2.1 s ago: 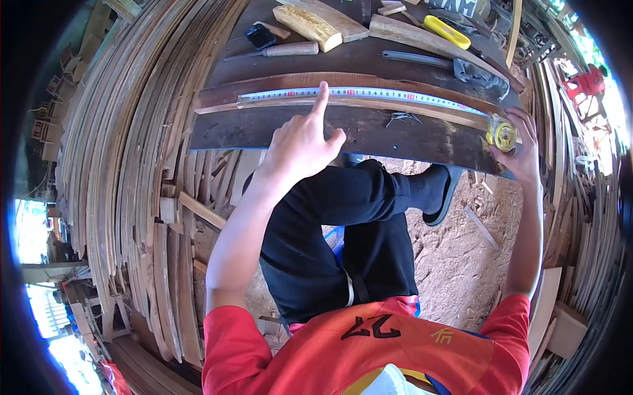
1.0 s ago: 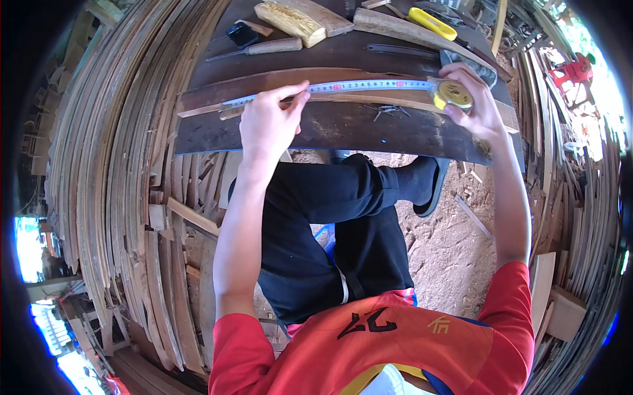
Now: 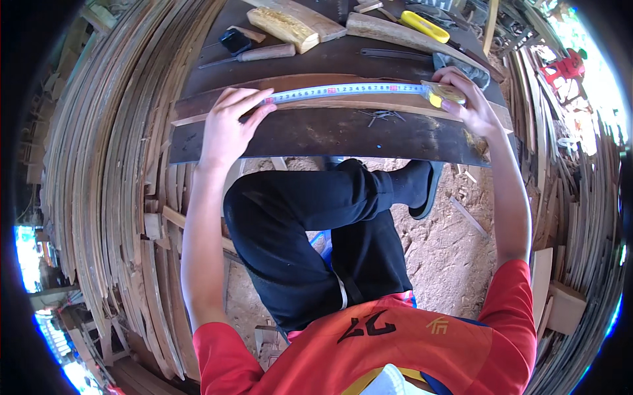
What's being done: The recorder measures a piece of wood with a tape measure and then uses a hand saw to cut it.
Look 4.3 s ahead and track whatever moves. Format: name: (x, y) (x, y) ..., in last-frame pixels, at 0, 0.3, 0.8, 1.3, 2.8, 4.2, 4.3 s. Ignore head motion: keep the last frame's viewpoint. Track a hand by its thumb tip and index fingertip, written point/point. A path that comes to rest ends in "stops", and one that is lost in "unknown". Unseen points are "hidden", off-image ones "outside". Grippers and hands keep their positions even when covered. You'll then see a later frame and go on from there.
yellow tape measure: (444, 95) (491, 86) (499, 87) (499, 90) (499, 94) (499, 91) (492, 89)
narrow wooden strip: (351, 102) (376, 93) (390, 90) (389, 94) (382, 91) stops
left hand: (269, 110)/(269, 89) (264, 112)/(263, 95) (266, 106)/(266, 92) (269, 105)/(268, 91) (264, 99)/(263, 86) stops
right hand: (440, 104)/(444, 89) (490, 76)/(484, 70) (494, 70)/(485, 84) (497, 74)/(490, 73) (486, 86)/(480, 86) (476, 87)/(486, 78) (476, 92)/(487, 81)

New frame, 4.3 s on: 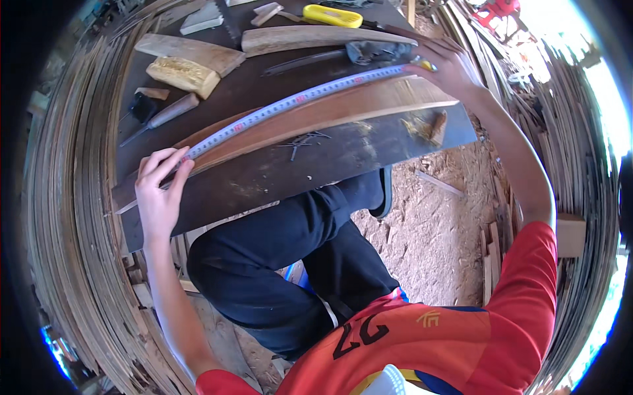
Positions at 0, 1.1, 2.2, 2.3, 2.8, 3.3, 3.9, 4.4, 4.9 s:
yellow tape measure: (422, 65) (361, 82) (440, 74) stops
left hand: (188, 163)/(184, 147) (189, 169)/(185, 149) (198, 162)/(191, 147) (199, 162)/(192, 144) (212, 168)/(206, 149) (208, 161)/(205, 150) stops
right hand: (406, 70)/(416, 53) (305, 74)/(302, 70) (209, 128)/(213, 123) (213, 130)/(215, 126) (222, 130)/(223, 129) (220, 133)/(219, 131) stops

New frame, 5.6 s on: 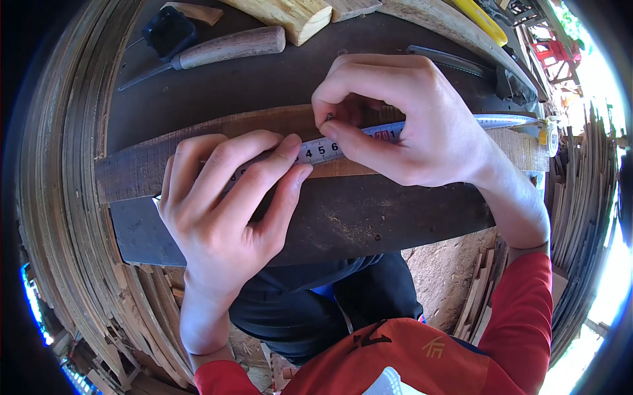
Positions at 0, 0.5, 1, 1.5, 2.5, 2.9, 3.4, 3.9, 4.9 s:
yellow tape measure: (549, 137) (549, 138) (548, 136) (546, 134) (523, 109) (536, 118) stops
narrow wooden strip: (341, 165) (341, 165) (341, 165) (341, 165) (341, 165) (341, 165) (425, 92) (437, 99) (456, 145)
hand saw with cloth-wrapped handle: (493, 77) (493, 77) (493, 77) (493, 77) (493, 77) (493, 77) (493, 77) (466, 56) (530, 75)
small metal nail: (328, 118) (331, 104) (330, 120) (345, 70) hidden hidden hidden (394, 58) hidden
right hand: (340, 127)/(334, 120) (341, 112)/(334, 106) (340, 129)/(334, 121) (352, 85)/(355, 70) (541, 114)/(540, 104) (546, 105)/(543, 94) (439, 30)/(435, 26) (497, 70)/(494, 58) (546, 87)/(542, 50)

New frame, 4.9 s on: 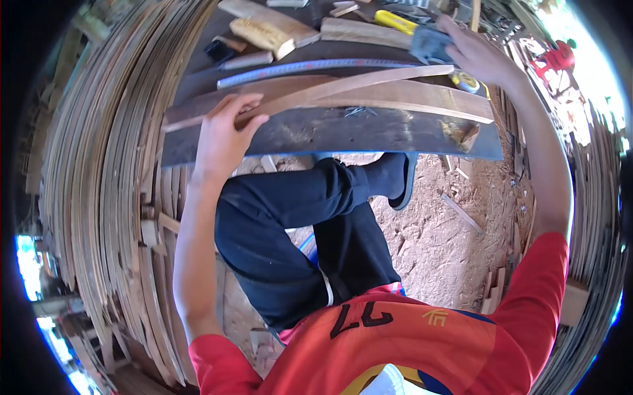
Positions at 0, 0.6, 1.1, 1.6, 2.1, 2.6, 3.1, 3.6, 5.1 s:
narrow wooden strip: (351, 83) (339, 101) (323, 136) (384, 110) (387, 114) (379, 126) (381, 122) (385, 114) (376, 100)
hand saw with cloth-wrapped handle: (425, 41) (451, 94) (454, 81) (483, 83) (498, 90) (510, 97) (504, 105) (499, 105) (502, 72)
left hand: (262, 117)/(259, 98) (264, 143)/(261, 99) (254, 180)/(231, 129) (292, 145)/(280, 118) (313, 127)/(309, 101) (308, 132)/(300, 103) (308, 128)/(300, 104) (304, 124)/(302, 103) (245, 80)/(242, 73)
right hand: (448, 46)/(435, 22) (463, 133)/(467, 110) (444, 124)/(457, 82) (482, 114)/(488, 90) (488, 111)/(495, 93) (491, 118)/(495, 102) (487, 123)/(497, 102) (482, 125)/(489, 99) (490, 91)/(497, 85)

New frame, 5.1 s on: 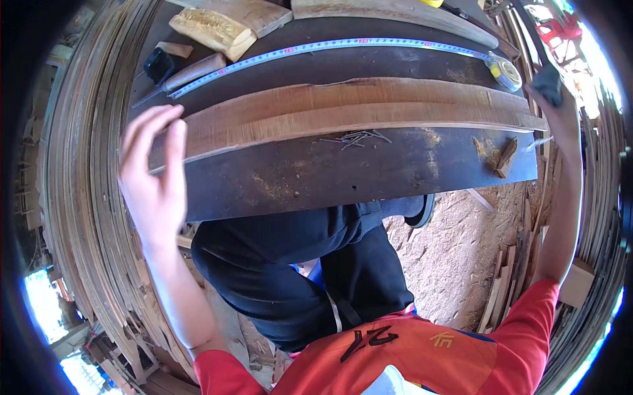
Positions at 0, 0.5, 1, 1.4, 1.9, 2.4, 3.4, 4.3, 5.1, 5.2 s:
yellow tape measure: (504, 73) (501, 71) (497, 66) (540, 70) (571, 127) (571, 125) (562, 128) (562, 128) (568, 130) (568, 135)
hand saw with cloth-wrapped handle: (542, 64) (508, 52) (502, 51) (565, 61) (594, 112) (588, 109) (573, 108) (567, 106) (565, 105) (565, 111)
left hand: (181, 120)/(177, 106) (168, 94)/(158, 87) (167, 100)/(163, 85) (133, 103)/(139, 98) (171, 115)/(176, 104) (183, 135)/(183, 136) (212, 149)/(208, 142) (218, 154)/(229, 129) (207, 145)/(212, 130) (210, 141)/(216, 125)
right hand: (529, 89)/(535, 79) (506, 83)/(513, 69) (503, 86)/(510, 63) (555, 87)/(555, 56) (596, 131)/(591, 132) (593, 127)/(582, 138) (578, 124)/(569, 137) (577, 124)/(570, 140) (565, 114)/(569, 143) (565, 119)/(568, 148)

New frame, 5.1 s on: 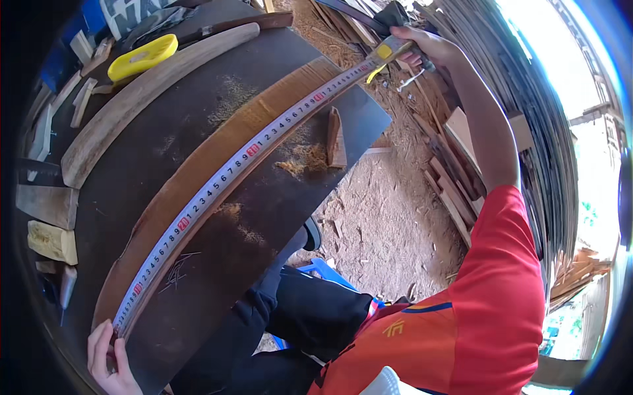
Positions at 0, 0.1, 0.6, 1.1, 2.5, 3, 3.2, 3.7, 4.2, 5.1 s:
yellow tape measure: (389, 50) (394, 56) (385, 54) (371, 66) (265, 26) (242, 68) stops
narrow wooden strip: (220, 197) (220, 197) (220, 197) (220, 197) (220, 197) (214, 217) (219, 237) (245, 231) (250, 227) (234, 187)
hand saw with cloth-wrapped handle: (381, 22) (384, 28) (382, 25) (399, 30) outside (286, 19) (296, 136) (307, 281) (287, 255) (245, 255)
left hand: (115, 336)/(108, 323) (113, 334)/(106, 320) (111, 339)/(105, 323) (128, 343)/(116, 328) (118, 311)/(101, 296) (172, 339)/(150, 335) (203, 358)/(183, 354) (245, 355)/(230, 346) (252, 346)/(231, 337) (209, 309)/(189, 304)
right hand: (386, 30)/(409, 54) (388, 35)/(412, 58) (396, 36)/(396, 56) (416, 39)/(410, 57) (269, 12)/(279, 7) (300, 56)/(280, 33) (328, 155)/(303, 143) (348, 251)/(294, 288) (315, 281)/(303, 272) (285, 276)/(291, 263)

